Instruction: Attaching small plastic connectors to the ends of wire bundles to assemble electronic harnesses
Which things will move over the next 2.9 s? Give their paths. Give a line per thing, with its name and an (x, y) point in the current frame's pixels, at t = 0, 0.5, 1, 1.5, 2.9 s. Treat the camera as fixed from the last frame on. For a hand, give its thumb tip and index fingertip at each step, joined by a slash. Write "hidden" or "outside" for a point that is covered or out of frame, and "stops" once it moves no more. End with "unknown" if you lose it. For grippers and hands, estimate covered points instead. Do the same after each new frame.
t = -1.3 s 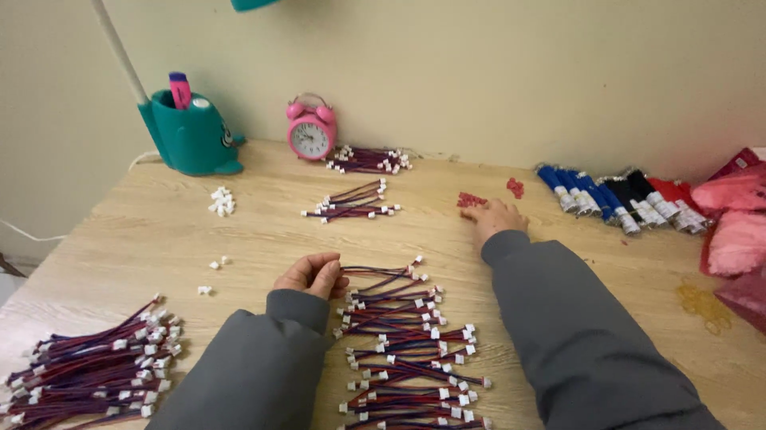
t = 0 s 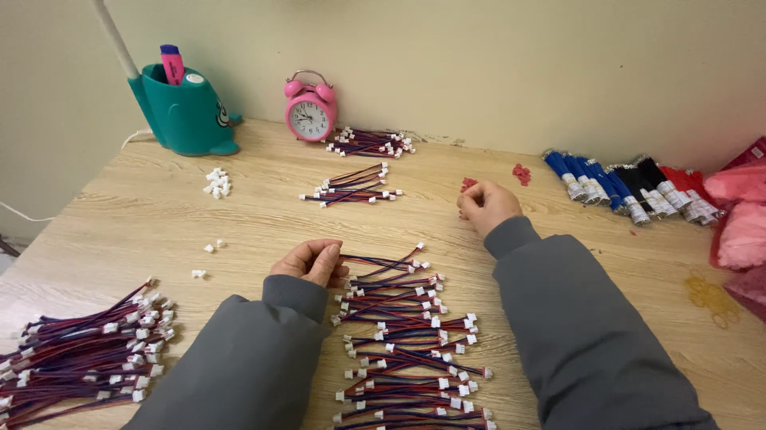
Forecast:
right hand: (460, 204)/(462, 202) (462, 215)/(464, 210) (471, 206)/(473, 209) (464, 225)/(470, 228) (353, 254)/(355, 245)

